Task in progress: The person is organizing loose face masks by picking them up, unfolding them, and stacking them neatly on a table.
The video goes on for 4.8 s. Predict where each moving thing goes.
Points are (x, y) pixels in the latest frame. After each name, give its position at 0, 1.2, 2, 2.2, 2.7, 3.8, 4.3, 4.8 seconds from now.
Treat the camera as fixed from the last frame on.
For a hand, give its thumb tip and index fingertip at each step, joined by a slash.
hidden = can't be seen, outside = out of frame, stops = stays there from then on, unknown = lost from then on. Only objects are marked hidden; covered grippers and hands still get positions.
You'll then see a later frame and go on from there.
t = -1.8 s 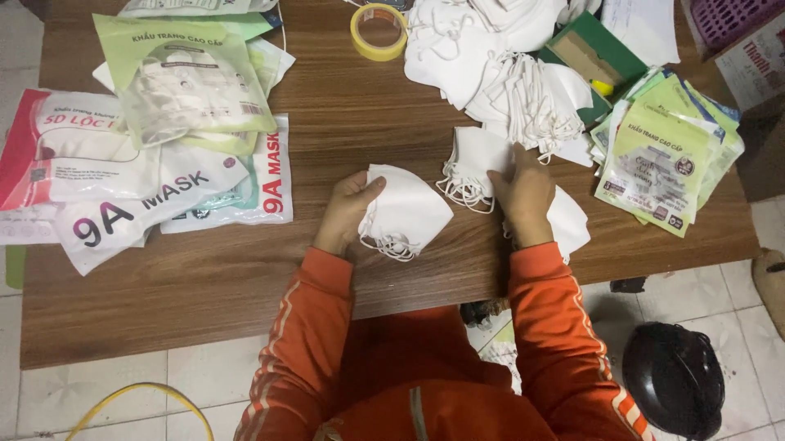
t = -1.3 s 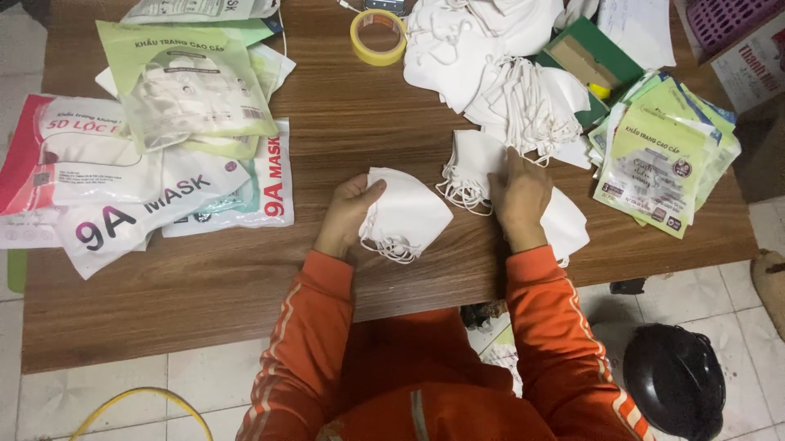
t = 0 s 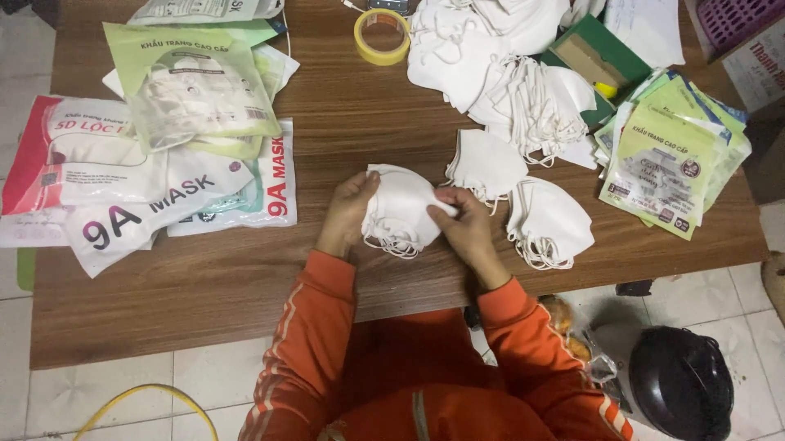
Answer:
thick stack of white masks: (400, 213) (404, 213) (403, 212) (401, 221) (405, 257) (402, 263) (403, 261) (409, 263)
white folded face mask: (488, 162) (481, 164) (409, 203) (405, 208) hidden hidden hidden hidden
left hand: (376, 176)/(384, 176) (385, 183)/(386, 179) (380, 184)/(377, 178) (376, 192)/(361, 179) (349, 244)/(371, 228) (365, 269)/(369, 241) (376, 244)/(375, 231) (381, 257)/(383, 234)
right hand: (427, 209)/(436, 192) (499, 168)/(509, 154) (445, 213)/(437, 191) (433, 230)/(424, 199) (413, 276)/(415, 231) (399, 284)/(413, 249) (404, 287)/(411, 241) (397, 275)/(407, 243)

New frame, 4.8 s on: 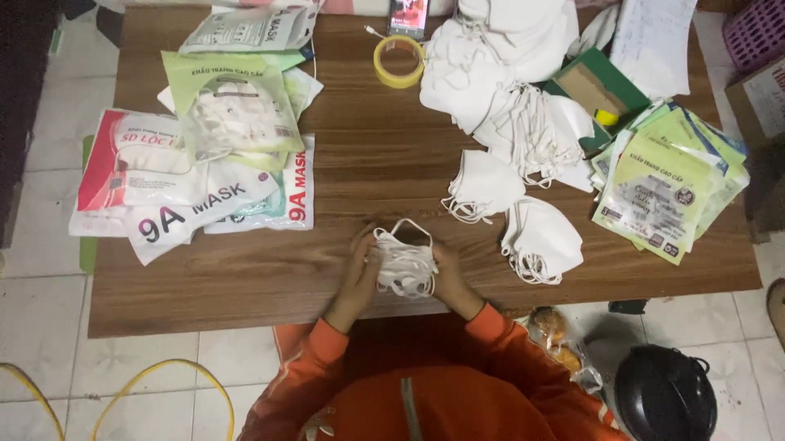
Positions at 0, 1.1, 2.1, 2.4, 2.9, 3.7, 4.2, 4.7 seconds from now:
thick stack of white masks: (405, 261) (399, 255) (393, 250) (400, 260) (393, 249) (390, 252) stops
left hand: (378, 255)/(382, 234) (401, 292)/(392, 223) (383, 264)/(388, 248) (391, 266)/(387, 243) (393, 253)/(379, 238) (370, 220)/(378, 232) (366, 223)/(382, 232) (366, 225)/(381, 232)
right hand: (395, 271)/(406, 242) (406, 263)/(410, 230) (409, 266)/(423, 220) (400, 259)/(401, 226) (411, 254)/(426, 203) (414, 248)/(406, 232) (412, 245)/(412, 211) (402, 262)/(403, 238)

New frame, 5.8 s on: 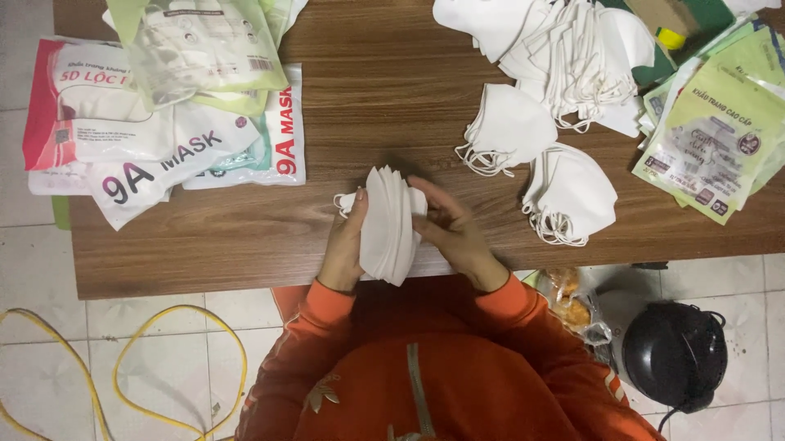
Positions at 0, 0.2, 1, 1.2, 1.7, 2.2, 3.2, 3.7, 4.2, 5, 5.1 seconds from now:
thick stack of white masks: (388, 225) (388, 224) (390, 226) (391, 227) (392, 227) (392, 227) (393, 227) (393, 226) (396, 226) (400, 211) (397, 212)
left hand: (360, 188)/(378, 192) (359, 189)/(376, 193) (360, 186)/(377, 193) (361, 185)/(377, 195) (359, 187)/(375, 196) (361, 187)/(377, 197) (360, 189)/(376, 198) (359, 187)/(376, 193) (364, 189)/(377, 198) (390, 202)/(380, 187) (388, 205)/(385, 187)
right hand: (407, 217)/(408, 178) (417, 212)/(405, 201) (413, 217)/(408, 198) (411, 213)/(414, 175) (415, 211)/(422, 169) (410, 221)/(409, 195) (411, 221)/(408, 198) (416, 209)/(417, 174) (413, 213)/(421, 173) (522, 127)/(528, 105) (519, 124)/(544, 87)

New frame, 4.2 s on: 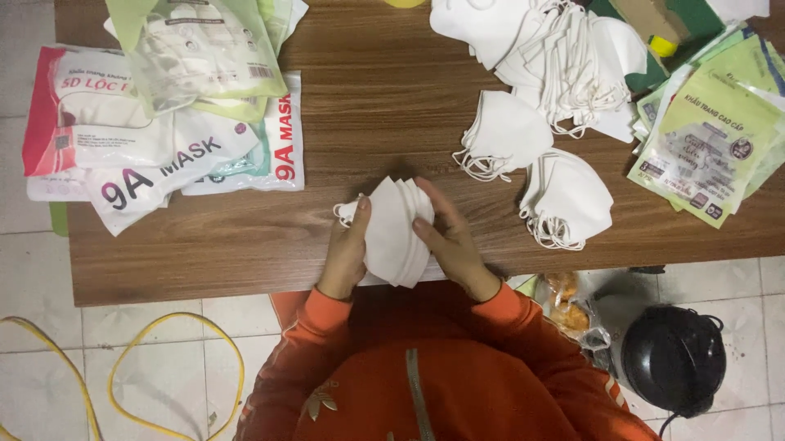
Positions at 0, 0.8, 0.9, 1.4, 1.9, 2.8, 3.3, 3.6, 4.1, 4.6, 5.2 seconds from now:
thick stack of white masks: (395, 230) (399, 216) (397, 217) (389, 214) (397, 214) (394, 215) (402, 227) (403, 223) (408, 220) (343, 186) (334, 187)
green mask packaging bag: (699, 152) (699, 152) (699, 152) (699, 152) (699, 152) (699, 152) (699, 152) (699, 152) (699, 152) (699, 152) (739, 138)
white folded face mask: hidden (513, 117) (507, 119) (511, 121) (420, 205) hidden hidden hidden hidden hidden hidden
left hand: (363, 194)/(376, 203) (390, 207)/(380, 192) (387, 210)/(385, 192) (373, 206)/(382, 193) (375, 202)/(388, 192) (398, 280)/(330, 174) (391, 240)/(384, 211) (410, 240)/(386, 208) (403, 244)/(363, 190) (350, 223)/(347, 209) (343, 199)/(337, 196)
right hand: (412, 217)/(419, 178) (519, 133)/(524, 111) (517, 130)/(540, 94) (528, 131)/(547, 99) (431, 207)/(440, 198) (418, 239)/(423, 211) (435, 239)/(424, 191) (403, 237)/(418, 176) (411, 235)/(423, 177) (610, 183)/(627, 157) (688, 210)/(691, 176)

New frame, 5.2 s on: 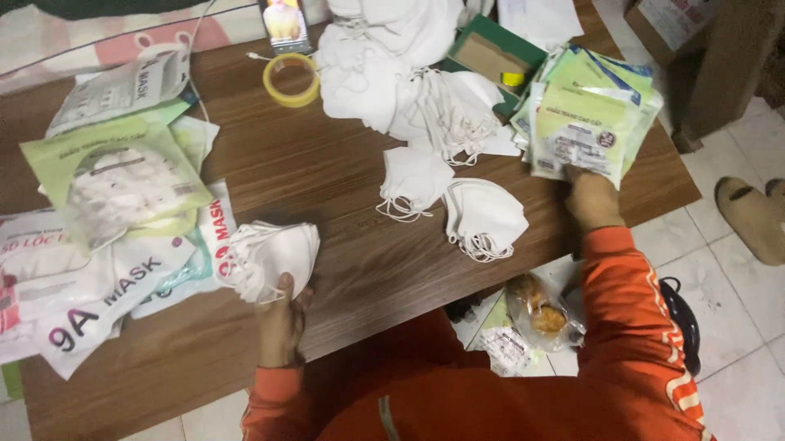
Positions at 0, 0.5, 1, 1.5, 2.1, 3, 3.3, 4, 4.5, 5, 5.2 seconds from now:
thick stack of white masks: (272, 258) (270, 264) (231, 291) (393, 250) (409, 240) (347, 251) (342, 260) (322, 300) hidden hidden hidden
green mask packaging bag: (580, 135) (496, 145) (182, 267) (182, 267) (237, 261) (241, 292) (229, 308) (304, 311) (149, 208) (87, 161) (87, 161)
small pile of white masks: (416, 180) (416, 180) (416, 180) (416, 180) (416, 180) (416, 180) (416, 180) (416, 180) (416, 180) (377, 182) (346, 201)
left hand: (282, 266)/(278, 267) (278, 270)/(277, 271) (243, 312)/(243, 309) (332, 279)/(316, 255) (322, 234)/(314, 210) (299, 258)/(305, 250) (291, 269)/(294, 267) (291, 306)/(230, 272) (136, 225)/(106, 231) (282, 202)/(261, 188) (286, 196)/(280, 187)
right hand: (574, 196)/(566, 171) (495, 174)/(493, 181) (300, 233)/(274, 242) (373, 262)/(387, 238) (413, 248)/(410, 231) (351, 266)/(353, 245) (345, 278)/(340, 250) (335, 267)/(326, 247) (393, 221)/(393, 204) (372, 204)/(386, 167) (345, 221)/(357, 185)

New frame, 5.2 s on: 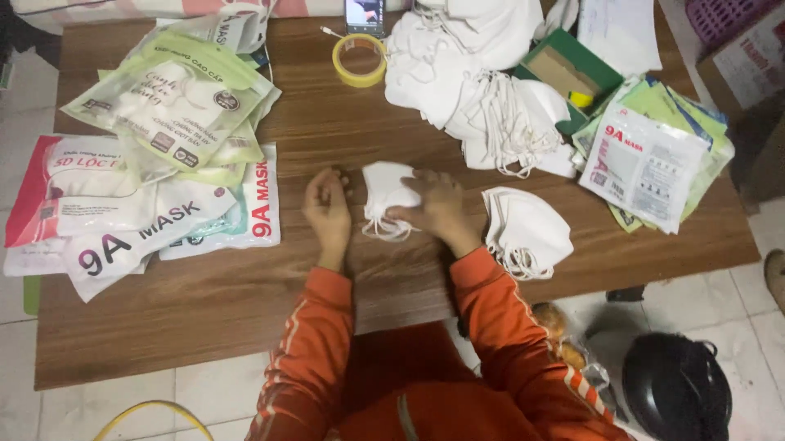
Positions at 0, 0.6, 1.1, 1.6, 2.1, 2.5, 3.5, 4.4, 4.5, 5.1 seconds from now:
small pile of white masks: (391, 195) (387, 199) (392, 208) (411, 182) (405, 165) (405, 165) (410, 174) (419, 163) stops
white folded face mask: hidden (390, 193) (360, 204) (361, 211) (360, 210) (358, 221) hidden hidden hidden hidden
white folded face mask: hidden hidden hidden (414, 180) (412, 175) (374, 217) (371, 217) hidden hidden hidden
white folded face mask: hidden hidden hidden hidden hidden (418, 168) (409, 178) (374, 219) stops
left hand: (336, 178)/(332, 169) (335, 182)/(339, 173) (315, 185)/(325, 177) (323, 188)/(330, 184) (329, 188)/(337, 187) (336, 190)/(345, 188) (337, 193)/(345, 191) (338, 194)/(343, 191) (339, 193)/(346, 192) (345, 196)/(349, 193)
right hand: (387, 214)/(404, 181) (406, 169)/(405, 165) (388, 189)/(395, 174) (423, 175)/(428, 165) (441, 158)/(445, 152) (386, 194)/(386, 185) (417, 183)/(429, 167) (382, 199)/(387, 185) stops

